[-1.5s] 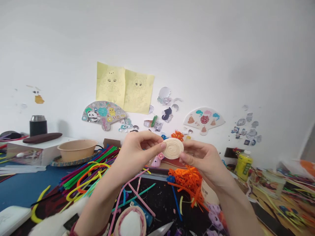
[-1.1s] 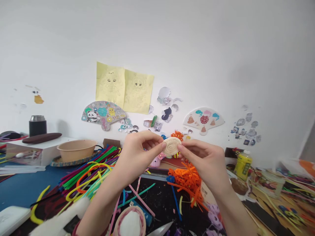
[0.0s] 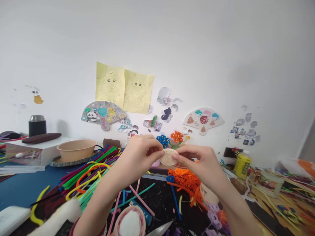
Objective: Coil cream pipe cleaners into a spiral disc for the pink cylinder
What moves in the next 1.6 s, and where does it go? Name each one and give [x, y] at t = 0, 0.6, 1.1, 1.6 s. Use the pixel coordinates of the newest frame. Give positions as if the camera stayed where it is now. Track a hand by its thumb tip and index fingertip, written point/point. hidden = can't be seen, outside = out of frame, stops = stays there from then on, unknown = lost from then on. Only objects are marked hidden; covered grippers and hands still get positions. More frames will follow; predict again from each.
cream pipe cleaner spiral disc: [169, 157] [167, 161] [143, 191] [137, 204]
left hand: [164, 152]/[164, 159] [145, 137]/[153, 131] outside outside
right hand: [171, 155]/[170, 158] [168, 158]/[172, 165] [147, 185]/[152, 192] [139, 200]/[148, 208]

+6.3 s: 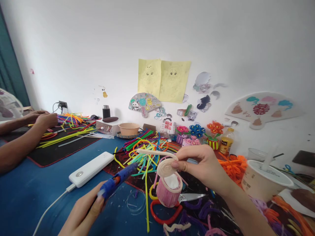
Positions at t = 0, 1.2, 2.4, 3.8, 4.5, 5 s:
cream pipe cleaner spiral disc: [167, 168] [199, 136] [207, 127] [206, 123] [203, 126] [207, 130]
left hand: [107, 194]/[110, 194] [188, 129]/[185, 137] [200, 125]/[199, 131] [203, 122]/[198, 126] [202, 123]/[195, 130] [202, 126]/[195, 133]
right hand: [169, 164]/[172, 169] [204, 134]/[202, 139] [211, 128]/[210, 129] [210, 124]/[207, 128] [213, 122]/[211, 118] [214, 128]/[214, 113]

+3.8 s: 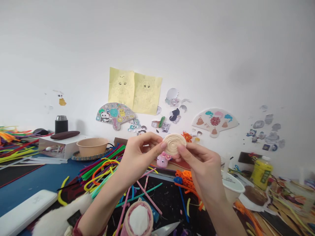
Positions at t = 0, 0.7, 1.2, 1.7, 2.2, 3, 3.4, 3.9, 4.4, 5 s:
cream pipe cleaner spiral disc: [174, 145] [171, 147] [174, 154] [178, 158] [175, 157] [173, 156] [174, 157] [173, 151] [181, 155] [178, 146]
left hand: [171, 145]/[167, 148] [170, 146]/[164, 154] [169, 150]/[163, 159] [169, 153]/[165, 162] [169, 154]/[164, 162] [168, 152]/[162, 161] [169, 151]/[163, 161] [164, 148]/[162, 156] [169, 176]/[178, 171] [168, 151]/[170, 155]
right hand: [177, 146]/[176, 149] [180, 144]/[179, 138] [181, 151]/[181, 135] [192, 146]/[183, 146] [184, 147]/[177, 146] [196, 138]/[186, 137] [193, 140]/[188, 129] [195, 140]/[190, 143] [198, 139]/[209, 167] [191, 144]/[194, 143]

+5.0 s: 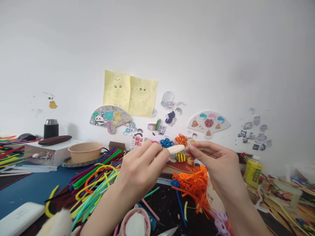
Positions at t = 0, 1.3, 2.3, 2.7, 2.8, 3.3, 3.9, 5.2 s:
cream pipe cleaner spiral disc: [174, 149] [169, 150] [177, 156] [176, 156] [176, 157] [177, 158] [174, 157] [170, 166]
left hand: [165, 155]/[167, 159] [165, 147]/[160, 155] [172, 152]/[168, 162] [170, 152]/[168, 162] [171, 153]/[169, 163] [168, 155]/[167, 163] [169, 152]/[165, 161] [163, 163]/[160, 172]
right hand: [187, 147]/[190, 146] [186, 146]/[191, 163] [170, 151]/[169, 153] [174, 149]/[169, 149] [173, 151]/[169, 151] [171, 152]/[169, 155] [175, 148]/[168, 154] [167, 162]/[166, 165]

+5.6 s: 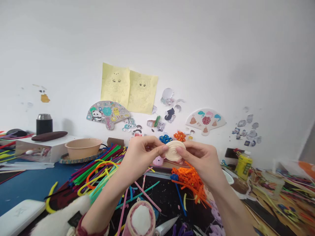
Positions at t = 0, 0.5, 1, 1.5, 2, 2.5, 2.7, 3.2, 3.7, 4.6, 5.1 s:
cream pipe cleaner spiral disc: [175, 151] [173, 159] [174, 157] [175, 155] [175, 153] [175, 154] [174, 154] [171, 155] [172, 157] [171, 152] [171, 151]
left hand: [170, 147]/[168, 155] [169, 151]/[169, 157] [168, 151]/[163, 157] [170, 148]/[163, 155] [167, 146]/[165, 150] [166, 144]/[166, 149] [164, 142]/[165, 143] [168, 143]/[164, 147] [168, 146]/[163, 153] [166, 141]/[163, 143] [165, 140]/[162, 140]

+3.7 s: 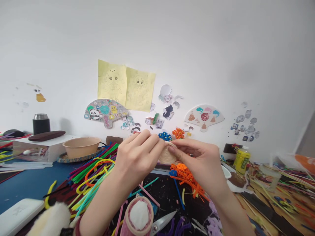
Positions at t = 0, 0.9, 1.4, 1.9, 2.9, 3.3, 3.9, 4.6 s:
cream pipe cleaner spiral disc: [167, 153] [167, 148] [167, 147] [167, 146] [170, 148] [173, 148] [173, 148] [169, 148]
left hand: [163, 143]/[158, 150] [162, 138]/[159, 139] [161, 137]/[158, 137] [158, 137]/[157, 142] [165, 143]/[173, 135] [166, 143]/[174, 137] [166, 143]/[174, 137] [163, 141]/[169, 141]
right hand: [170, 148]/[167, 145] [172, 145]/[167, 142] [173, 144]/[168, 141] [172, 144]/[167, 141] [174, 144]/[170, 142] [179, 140]/[174, 144] [178, 140]/[172, 142] [173, 140]/[169, 139]

